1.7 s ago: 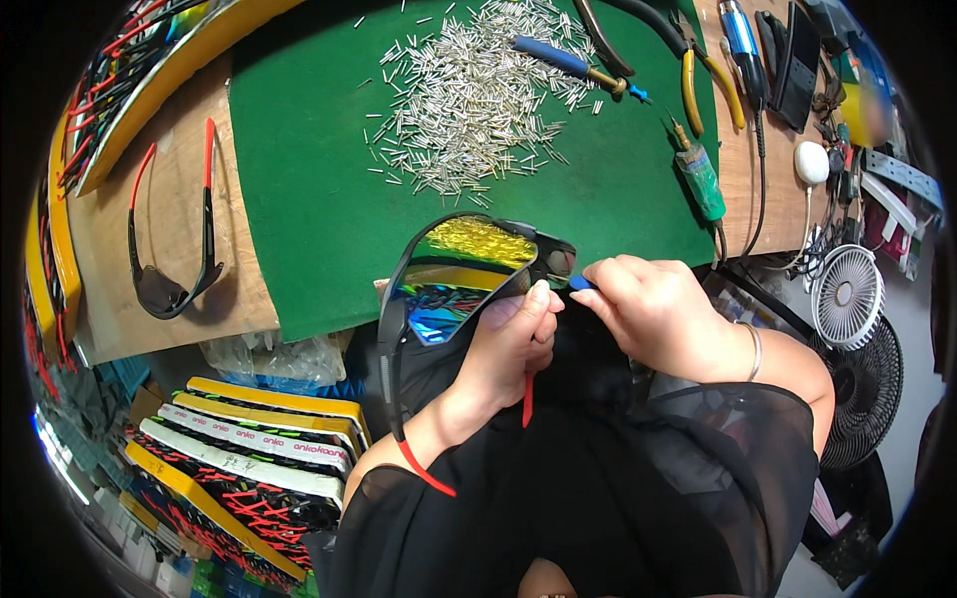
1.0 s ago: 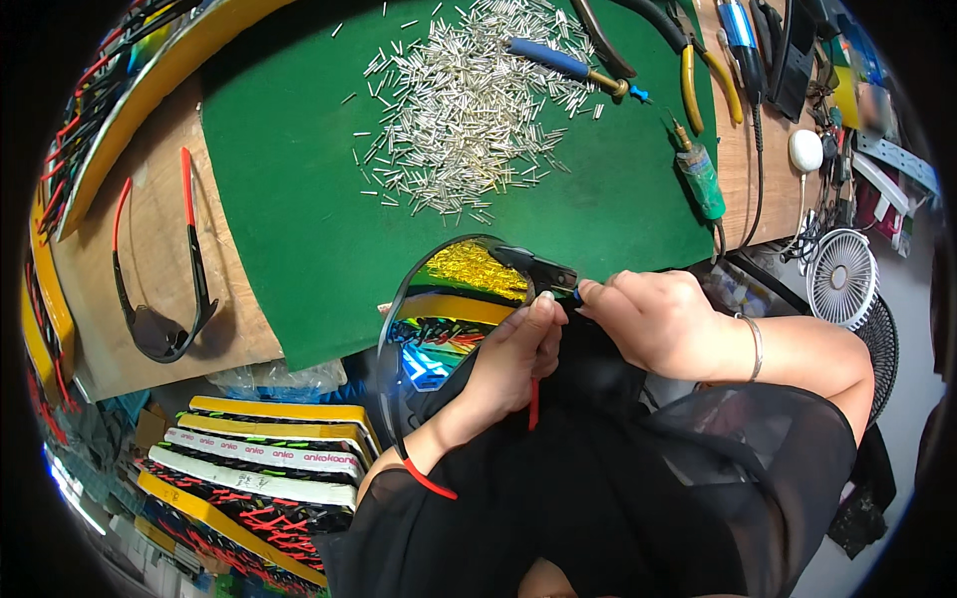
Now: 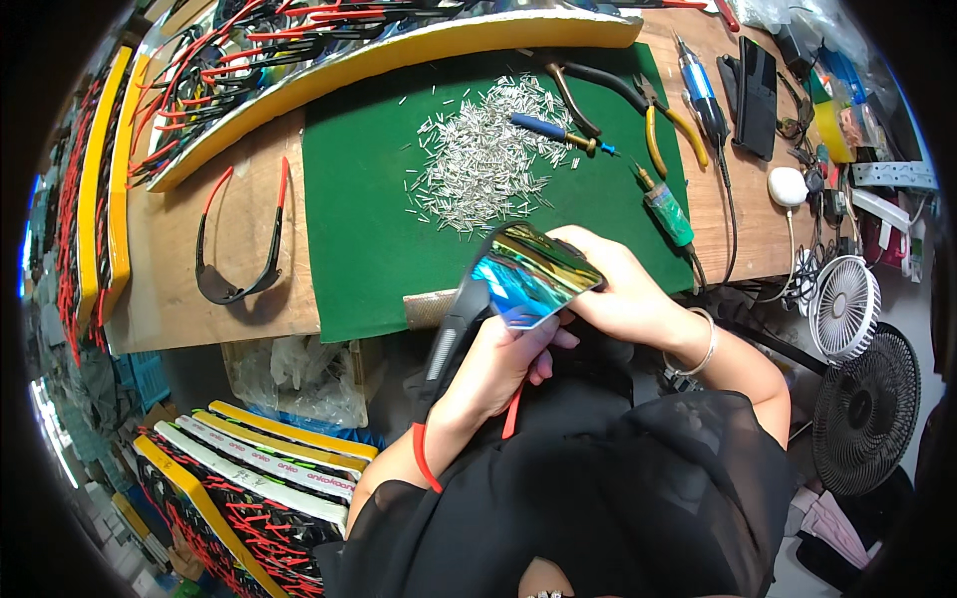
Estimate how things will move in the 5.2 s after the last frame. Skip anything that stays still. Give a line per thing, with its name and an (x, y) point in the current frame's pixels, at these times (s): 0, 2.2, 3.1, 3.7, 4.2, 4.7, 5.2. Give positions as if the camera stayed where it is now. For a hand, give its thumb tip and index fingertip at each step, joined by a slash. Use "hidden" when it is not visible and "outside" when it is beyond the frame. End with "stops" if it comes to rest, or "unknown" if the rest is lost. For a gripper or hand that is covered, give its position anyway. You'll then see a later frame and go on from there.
black sunglasses with red tips: (523, 280) (521, 400) (496, 387) (505, 394) stops
blue-handled screwdriver: hidden (575, 246) (573, 311) stops
left hand: (552, 315)/(566, 322) (548, 316)/(571, 317) (531, 311)/(558, 334) (537, 313)/(572, 338) stops
right hand: (549, 283)/(545, 256) (567, 265)/(565, 249) (575, 312)/(555, 312) (577, 341)/(585, 318) (569, 318)/(574, 318) (564, 312)/(581, 319) (577, 337)/(585, 311)

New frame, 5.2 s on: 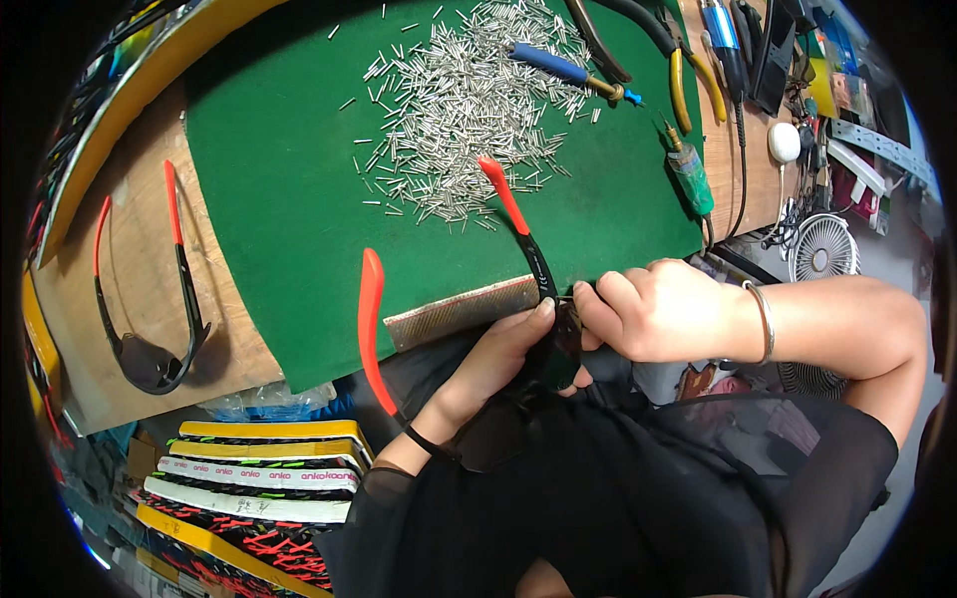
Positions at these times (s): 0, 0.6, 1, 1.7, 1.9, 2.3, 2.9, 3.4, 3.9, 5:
black sunglasses with red tips: (523, 401) (536, 391) (567, 424) (495, 366) (510, 363) (517, 353) (201, 398) (172, 333) (159, 325) (172, 279)
black sunglasses with red tips: (149, 363) (149, 363) (149, 363) (149, 363) (149, 363) (149, 363) (149, 363) (157, 359) (144, 356) (140, 322)
blue-handled screwdriver: (589, 300) (604, 300) (628, 319) (715, 410) (710, 395) (722, 407) (630, 237) (619, 238) (636, 200) (634, 181)
left hand: (550, 299)/(585, 319) (555, 303)/(586, 311) (567, 309)/(584, 294) (398, 277)/(401, 230) (428, 273)/(418, 226) (437, 263)/(425, 217) (145, 403)/(148, 392) (159, 328)/(157, 341) (156, 335)/(122, 324) (159, 272)/(123, 261)
right hand: (597, 326)/(606, 298) (609, 309)/(611, 289) (584, 318)/(590, 299) (651, 413)/(638, 374) (621, 395)/(618, 367) (633, 404)/(644, 389) (598, 219)/(598, 201) (600, 221)/(598, 209) (616, 189)/(613, 162) (369, 279)/(314, 275)

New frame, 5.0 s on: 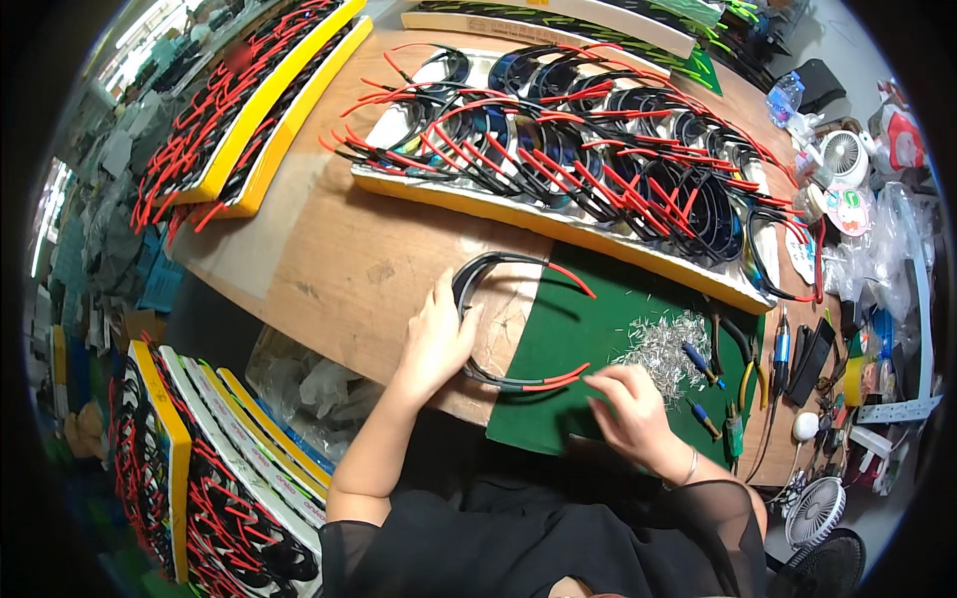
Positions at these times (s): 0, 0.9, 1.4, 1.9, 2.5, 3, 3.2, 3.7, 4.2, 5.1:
black sunglasses with red tips: (470, 317) (567, 325) (711, 339) (726, 170) (563, 39) (464, 78) (468, 83) (465, 78) (481, 78) hidden
black sunglasses with red tips: (476, 317) (560, 328) (705, 341) (717, 173) (554, 38) (468, 72) (472, 77) (469, 73) (485, 72) hidden
black sunglasses with red tips: (447, 67) (447, 67) (447, 67) (447, 67) (443, 66) (359, 39) (335, 170) (408, 259) (451, 304) (586, 441)
black sunglasses with red tips: (440, 70) (440, 70) (440, 70) (440, 70) (435, 73) (353, 57) (329, 188) (401, 275) (442, 317) (433, 279)
left hand: (472, 306)/(443, 271) (524, 252)/(526, 228) (582, 251)/(589, 226) (553, 157)/(549, 147) (447, 99)/(439, 99) (338, 75)/(340, 61) (304, 243)/(297, 218) (365, 337)/(367, 304) (399, 345)/(406, 323) (531, 439)/(550, 431)
right hand: (595, 401)/(592, 381) (582, 415)/(591, 400) (682, 409)/(708, 396) (721, 240)/(734, 225) (577, 84)/(590, 74) (486, 107)/(488, 105) (474, 113)/(493, 109) (480, 93)/(484, 87) (452, 108)/(460, 102) (648, 392)/(627, 374)

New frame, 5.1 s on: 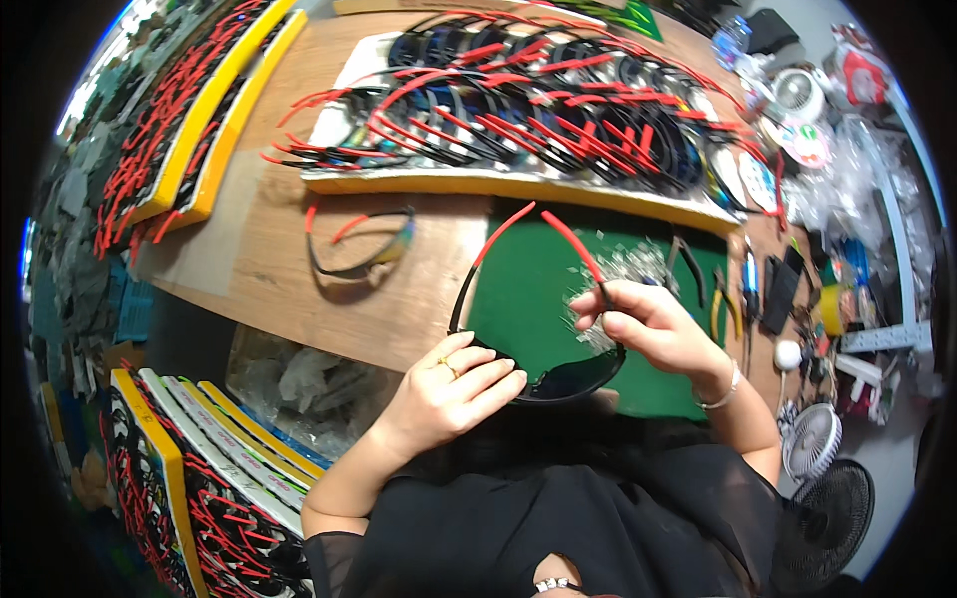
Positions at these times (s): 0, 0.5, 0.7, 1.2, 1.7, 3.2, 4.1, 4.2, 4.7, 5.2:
black sunglasses with red tips: (546, 381) (661, 411) (633, 423) (609, 482) (638, 441) (583, 371) (567, 389) (567, 390) (566, 397) (555, 407)
blue-handled screwdriver: (676, 352) (676, 352) (676, 352) (676, 352) (676, 352) (641, 428) (633, 420) (638, 420) (642, 419) (633, 422)
left hand: (493, 389)/(510, 378) (565, 399)/(587, 347) (623, 371)/(624, 354) (627, 415)/(629, 409) (621, 451)/(628, 450) (606, 418)/(620, 425) (607, 411)/(616, 430) stops
right hand: (601, 323)/(578, 309) (674, 462)/(672, 455) (629, 514)/(623, 500) (639, 410)/(642, 395) (660, 366)/(661, 356) (644, 432)/(646, 425) (639, 424)/(646, 425) (639, 424)/(646, 423) (639, 418)/(642, 420) (635, 430)/(642, 423)

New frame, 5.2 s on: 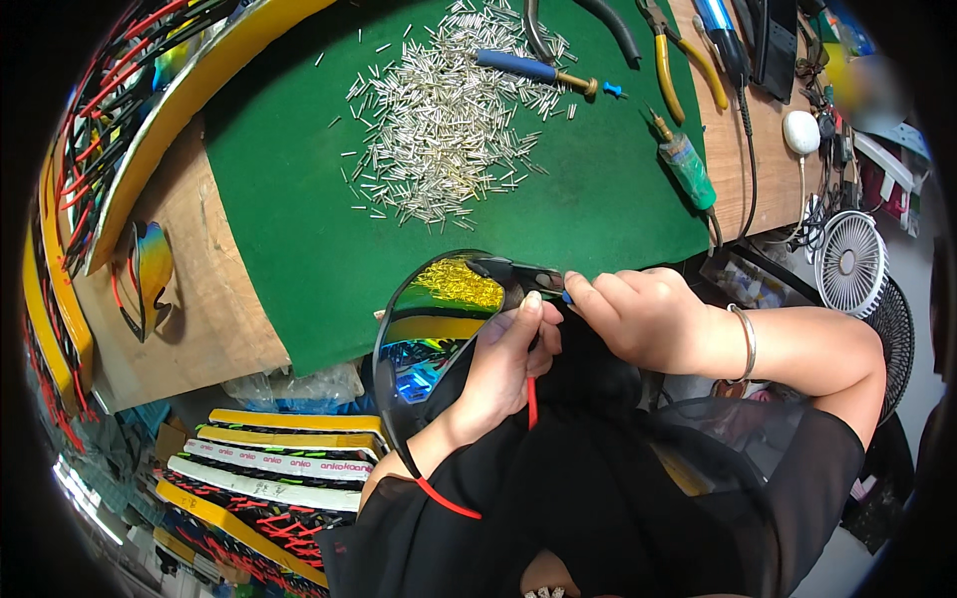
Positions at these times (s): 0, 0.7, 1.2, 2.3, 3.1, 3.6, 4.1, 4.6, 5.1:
black sunglasses with red tips: (441, 317) (436, 303) (442, 286) (442, 284) (447, 284) stops
right hand: (579, 313)/(588, 296) (573, 306)/(594, 292) (576, 297)/(598, 287) stops

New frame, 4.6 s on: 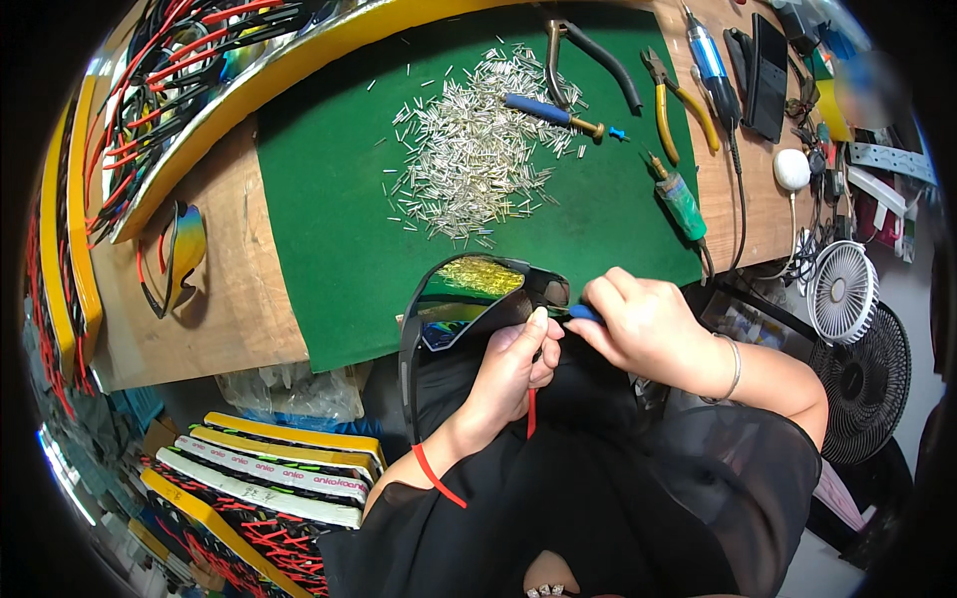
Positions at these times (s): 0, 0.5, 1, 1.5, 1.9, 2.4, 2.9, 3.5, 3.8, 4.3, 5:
black sunglasses with red tips: (468, 296) (466, 295) (467, 294) (455, 257) (438, 321) (349, 299) (372, 296) (382, 314) (387, 317) (380, 322) (389, 295)
blue-handled screwdriver: (585, 312) (580, 313) (584, 312) (607, 185) (578, 174) stops
yellow-handled cutting pliers: (673, 106) (673, 106) (673, 106) (673, 106) (668, 89) (701, 168) (545, 341) (549, 345) (553, 345) (559, 348) (623, 364)
left hand: (533, 308)/(558, 332) (533, 308)/(556, 333) (534, 308)/(556, 332) (540, 312)/(553, 293) (494, 290)/(510, 284) (454, 285)/(476, 286) (469, 305)/(494, 300) (474, 311)/(492, 292) (466, 299)/(476, 297) (472, 309)/(472, 298) (466, 297)/(472, 295)
right hand: (581, 319)/(605, 309) (579, 328)/(604, 312) (580, 325)/(605, 307) (603, 203)/(605, 172) (653, 127)/(675, 117) (677, 203)/(692, 169) (547, 361)/(549, 313) (549, 363)/(549, 319) (550, 372)/(548, 328) (555, 375)/(549, 328) (634, 376)/(624, 337)

